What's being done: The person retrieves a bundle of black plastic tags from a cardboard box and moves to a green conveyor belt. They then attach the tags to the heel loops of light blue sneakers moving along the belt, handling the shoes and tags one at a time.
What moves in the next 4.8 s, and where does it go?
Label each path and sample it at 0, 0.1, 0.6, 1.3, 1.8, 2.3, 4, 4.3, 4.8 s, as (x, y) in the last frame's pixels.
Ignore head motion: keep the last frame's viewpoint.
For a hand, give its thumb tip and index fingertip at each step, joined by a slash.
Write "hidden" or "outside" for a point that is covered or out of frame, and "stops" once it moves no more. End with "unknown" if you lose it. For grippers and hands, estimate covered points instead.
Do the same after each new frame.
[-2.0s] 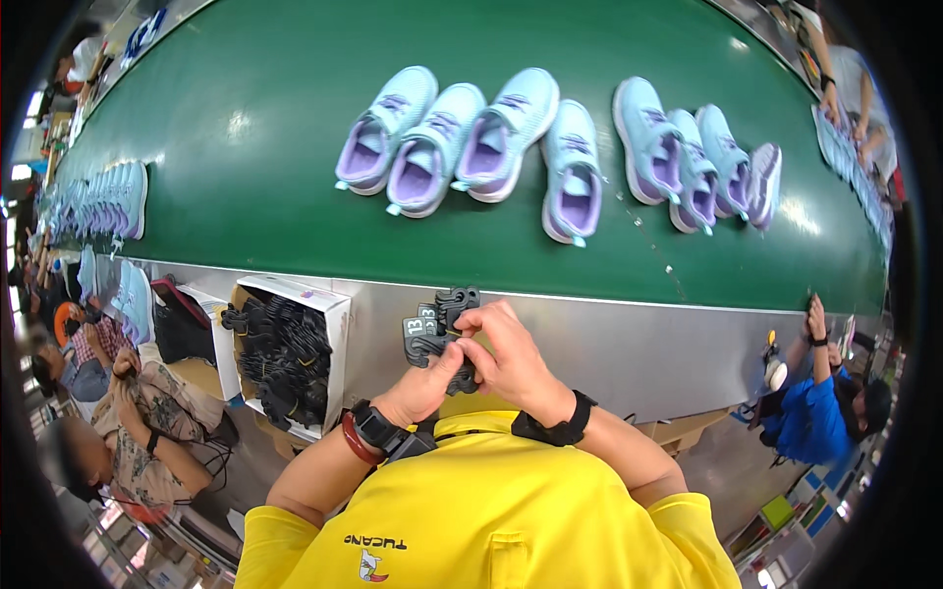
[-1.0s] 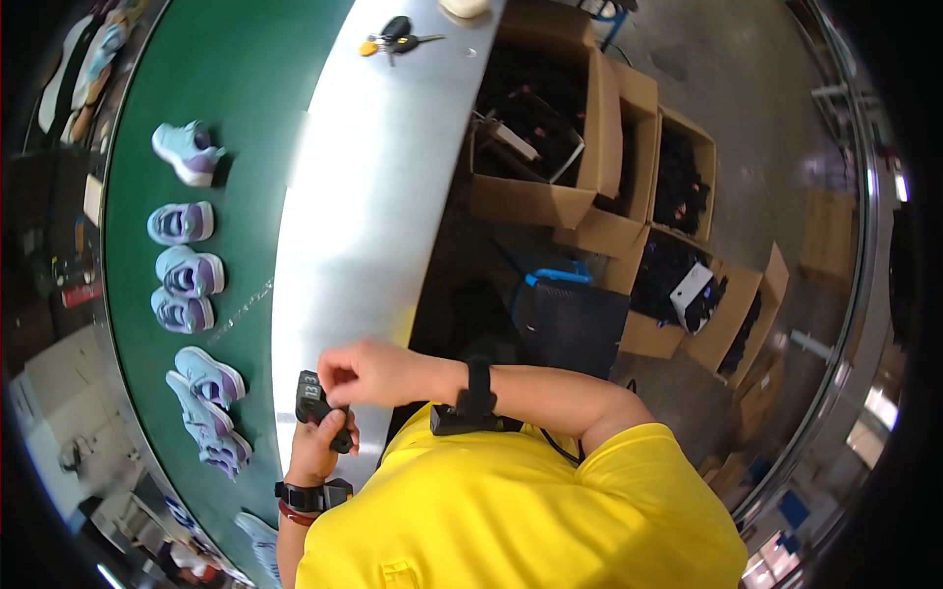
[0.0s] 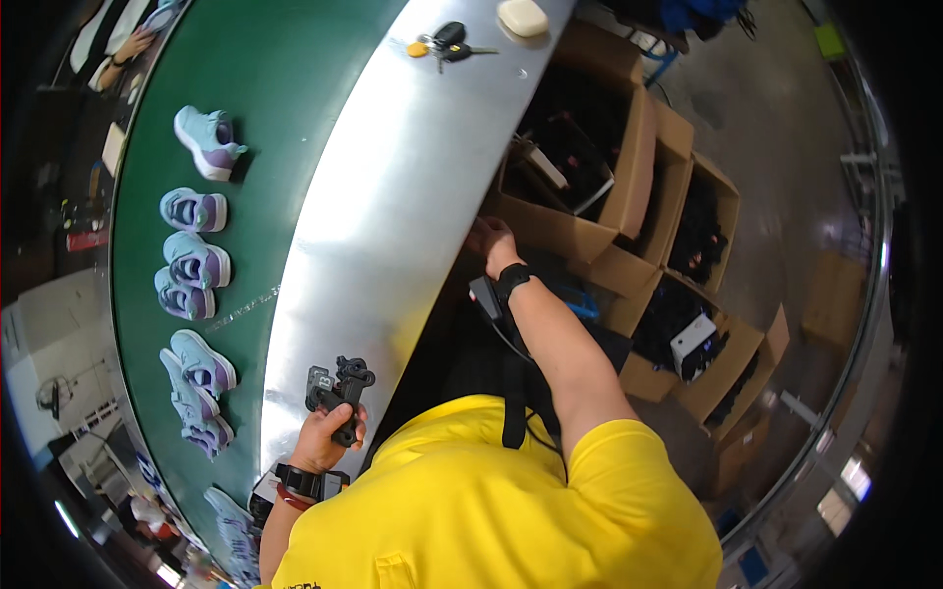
bundle of black plastic tags: (339, 393) (336, 390) (317, 359) (306, 407) hidden hidden (311, 405) (311, 405) (320, 398)
light blue sneaker: (208, 433) (208, 433) (208, 433) (208, 433) (203, 447) (206, 452) (193, 469) stops
light blue sneaker: (178, 375) (178, 375) (178, 375) (178, 375) (178, 375) (178, 375) (178, 375) (188, 398) (191, 394)
light blue sneaker: (205, 361) (205, 361) (205, 361) (205, 361) (205, 361) (205, 361) (205, 361) (192, 382) (159, 393)
left hand: (345, 406)/(356, 402) (344, 403)/(353, 399) (340, 380)/(303, 359) (214, 463)/(208, 453) (233, 458)/(231, 457) (234, 460)/(231, 460) (224, 491)/(215, 479) (215, 440)/(206, 432) (218, 427)/(212, 420)
right hand: (479, 223)/(483, 220) (484, 220)/(487, 218) (329, 370)/(317, 361) (302, 399)/(294, 391) (228, 460)/(226, 449) (235, 462)/(234, 454) (220, 444)/(205, 444) (227, 399)/(218, 399) (288, 413)/(271, 404)

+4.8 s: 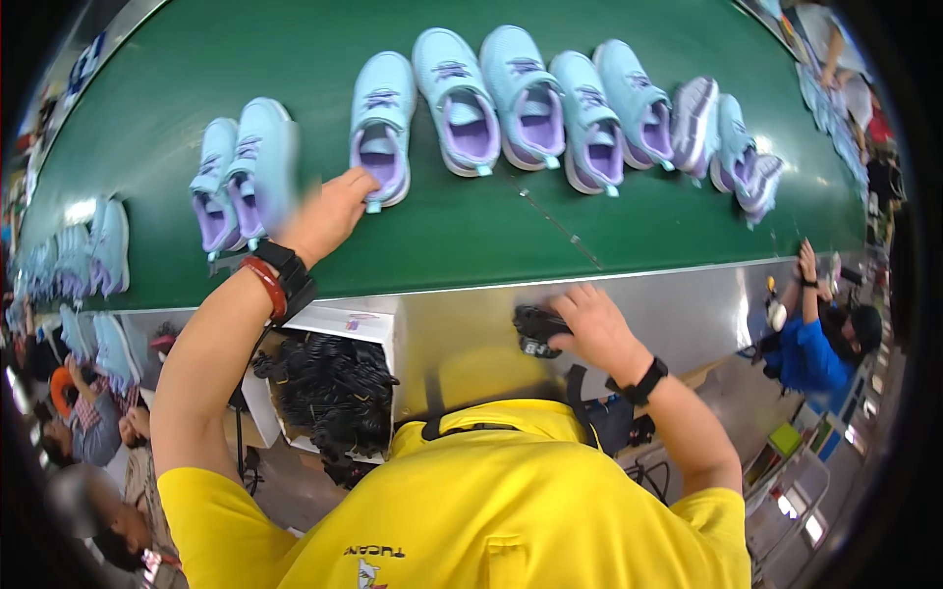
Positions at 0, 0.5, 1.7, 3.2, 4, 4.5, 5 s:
bundle of black plastic tags: (539, 330) (550, 323) (598, 328) stops
light blue sneaker: (382, 128) (376, 130) (352, 134) (360, 133) stops
light blue sneaker: (522, 96) (522, 96) (522, 96) (514, 94) (519, 93) (509, 108) (506, 115)
black plastic hanger tag: hidden hidden (413, 217) hidden hidden (396, 227) (396, 227)
black plastic hanger tag: hidden hidden hidden (565, 272) (548, 206) (558, 198) (556, 199)
left hand: (360, 205)/(370, 190) (362, 213)/(367, 210) (371, 234)/(406, 195) (503, 161)/(519, 147) (512, 176)/(534, 162) (499, 199)/(528, 177) (505, 207)/(530, 190)
right hand: (556, 334)/(557, 312) (562, 320)/(568, 308) (467, 192)/(462, 166) (566, 272)/(568, 260) (545, 205)/(544, 215) (595, 192)/(600, 180) (581, 189)/(584, 175)

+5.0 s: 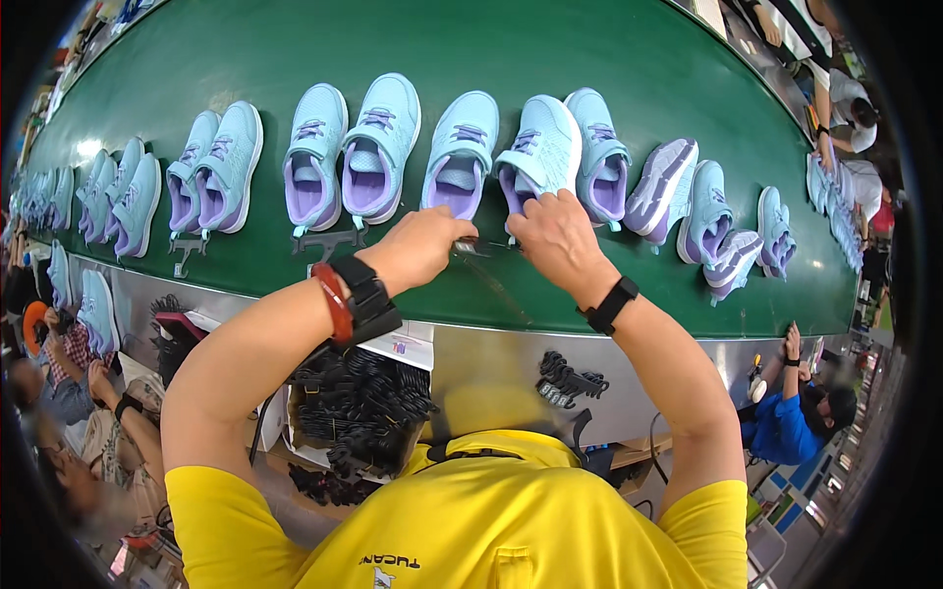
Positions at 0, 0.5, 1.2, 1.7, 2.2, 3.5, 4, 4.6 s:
bundle of black plastic tags: (569, 380) (583, 379) (681, 376) (681, 376) (681, 376) (681, 376) (669, 386) (698, 382)
light blue sneaker: (541, 155) (517, 168) stops
light blue sneaker: (598, 153) (598, 153) (583, 169) (573, 162) (584, 166) stops
black plastic hanger tag: (479, 246) (501, 263) stops
black plastic hanger tag: hidden hidden (625, 306) (590, 284) (622, 255) (623, 269) stops
left hand: (438, 247)/(468, 233) (492, 239)/(526, 224) (567, 244)/(575, 238) (565, 236)/(577, 228) (573, 248)/(601, 231) (576, 253)/(615, 237) (675, 248)/(691, 237) (676, 257)/(681, 253)
right hand: (521, 240)/(525, 226) (569, 384)/(580, 360) (622, 290)/(617, 291) (585, 278)/(582, 289) (648, 258)/(654, 230) (648, 305)/(655, 284) (630, 390)/(637, 380) (680, 292)/(672, 292)

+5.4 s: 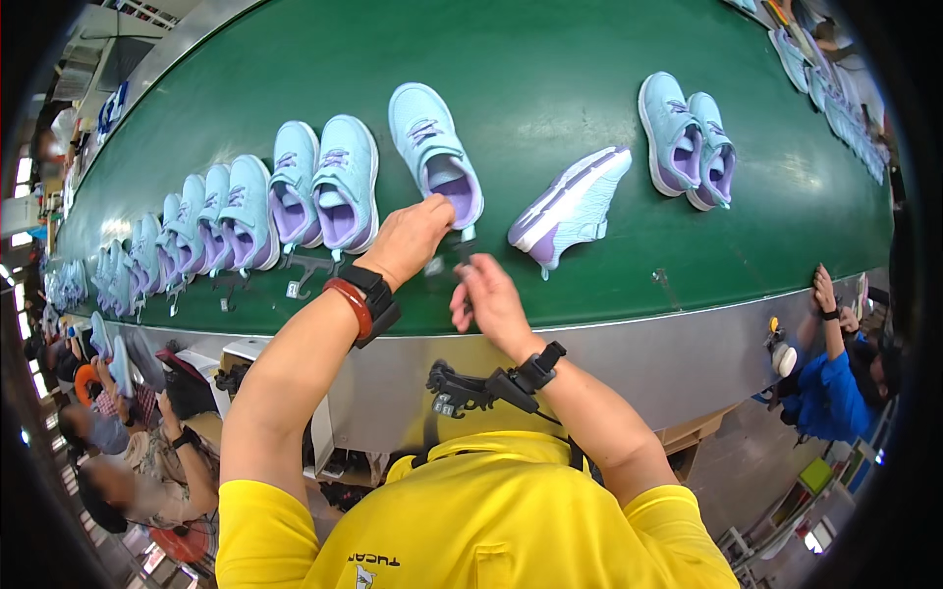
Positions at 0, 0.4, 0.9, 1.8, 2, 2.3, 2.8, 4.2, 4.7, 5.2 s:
bundle of black plastic tags: (463, 389) (463, 389) (463, 389) (463, 389) (463, 389) (463, 389) (507, 392) (552, 386) stops
light blue sneaker: (435, 155) (423, 172) (422, 166) (305, 177) stops
light blue sneaker: (570, 208) (570, 208) (539, 172) (358, 174) stops
light blue sneaker: (669, 133) (669, 133) (669, 133) (669, 133) (669, 133) (669, 133) (669, 133) (622, 149) (639, 159) (634, 167)
black plastic hanger tag: (454, 259) (451, 275) (399, 275) (299, 277) (299, 277) (299, 277) hidden hidden hidden hidden
black plastic hanger tag: hidden hidden hidden hidden hidden hidden hidden (654, 217) (655, 228) (636, 241)
left hand: (438, 229)/(442, 221) (441, 263)/(455, 251) (403, 257)/(428, 237) (414, 258)/(432, 243) (411, 260)/(432, 244) (405, 270)/(448, 246) (499, 257)/(534, 243) (595, 175)/(601, 169) (611, 207)/(614, 196) (605, 213)/(608, 203)
right hand: (462, 270)/(456, 276) (482, 268)/(486, 270) (495, 250)/(508, 218) (495, 248)/(512, 236) (489, 248)/(503, 236) (505, 248)/(498, 222) (521, 396)/(526, 379) (651, 240)/(660, 213) (660, 248)/(662, 221) (644, 258)/(644, 231)

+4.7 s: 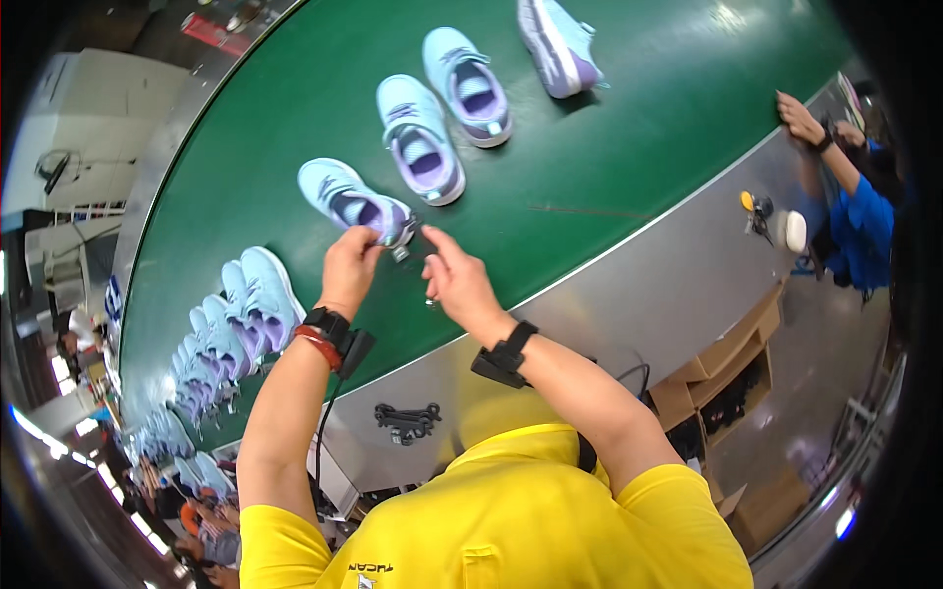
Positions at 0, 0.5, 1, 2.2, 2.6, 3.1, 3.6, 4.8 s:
bundle of black plastic tags: (407, 421) (407, 421) (407, 421) (407, 421) (397, 418) (393, 424) (423, 410) (423, 410)
light blue sneaker: (355, 202) (351, 214) (341, 217) (297, 237) (274, 248) stops
light blue sneaker: (420, 140) (420, 140) (420, 140) (349, 202) (350, 203) (334, 216) (319, 227) (319, 227)
light blue sneaker: (467, 87) (467, 87) (467, 87) (467, 87) (467, 87) (467, 87) (402, 163) (383, 183)
light blue sneaker: (560, 44) (560, 44) (560, 44) (560, 44) (560, 44) (560, 44) (560, 44) (483, 71)
black plastic hanger tag: (414, 247) (401, 272) (359, 298) (350, 295) hidden hidden hidden (316, 327)
black plastic hanger tag: hidden hidden hidden hidden hidden hidden (501, 282) (469, 247)
left hand: (380, 248)/(375, 239) (379, 257)/(374, 248) (344, 286)/(357, 257) (341, 302)/(354, 274) (357, 246)/(377, 206) (351, 162)/(360, 136) (426, 241)/(429, 233) (434, 260)/(441, 233)
right hand: (431, 263)/(426, 232) (421, 282)/(412, 254) (371, 271)/(375, 272) (387, 255)/(371, 244) (419, 431)/(416, 413) (387, 409)/(391, 404) (515, 298)/(509, 268) (524, 114)/(539, 92)

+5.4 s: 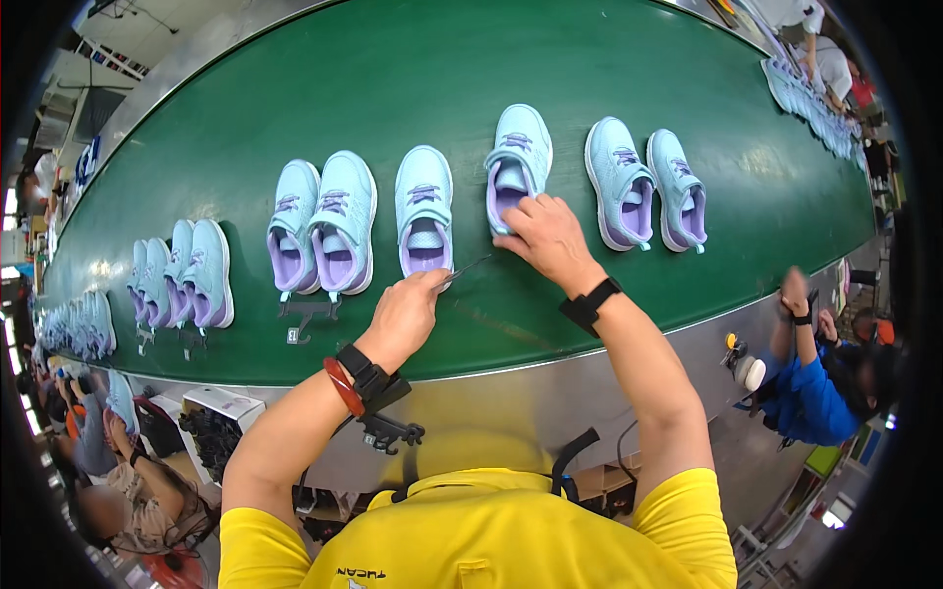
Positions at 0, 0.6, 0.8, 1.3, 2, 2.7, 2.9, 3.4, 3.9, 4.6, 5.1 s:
bundle of black plastic tags: (390, 433) (390, 433) (390, 433) (390, 433) (392, 414) (406, 417) stops
light blue sneaker: (424, 212) (426, 213) (425, 213) (425, 214) hidden hidden hidden (316, 225) stops
light blue sneaker: (519, 165) (512, 186) (510, 187) (509, 191) (471, 216) (418, 219) (403, 220) (371, 223) stops
light blue sneaker: (619, 183) (619, 183) (619, 183) (619, 183) (619, 183) (530, 200) (520, 247) (489, 252) (473, 257) (489, 256) (482, 239)
light blue sneaker: (676, 190) (676, 190) (676, 190) (676, 190) (676, 190) (676, 190) (676, 190) (676, 190) (676, 190) (676, 190) (579, 190)
black plastic hanger tag: (466, 269) (474, 273) (474, 275) (473, 277) hidden hidden hidden (336, 300) stops
black plastic hanger tag: hidden hidden hidden hidden hidden hidden (516, 354) (499, 332) (463, 334) (446, 339) (481, 310)
left hand: (435, 289)/(446, 275) (434, 292)/(450, 276) (434, 292)/(449, 276) (432, 296)/(452, 276) (473, 249)/(519, 230) (488, 226)/(496, 211) (482, 292)/(485, 282) (481, 313)/(484, 304) (430, 287)/(440, 276) (418, 291)/(448, 274) (447, 317)/(484, 291)
right hand: (503, 241)/(513, 224) (510, 267)/(519, 250) (510, 270)/(517, 254) (508, 272)/(510, 257) (389, 429)/(395, 421) (412, 393)/(414, 385) (517, 369)/(529, 343) (501, 359)/(508, 330) (473, 350)/(478, 324) (463, 335)/(454, 327) (592, 271)/(590, 242)

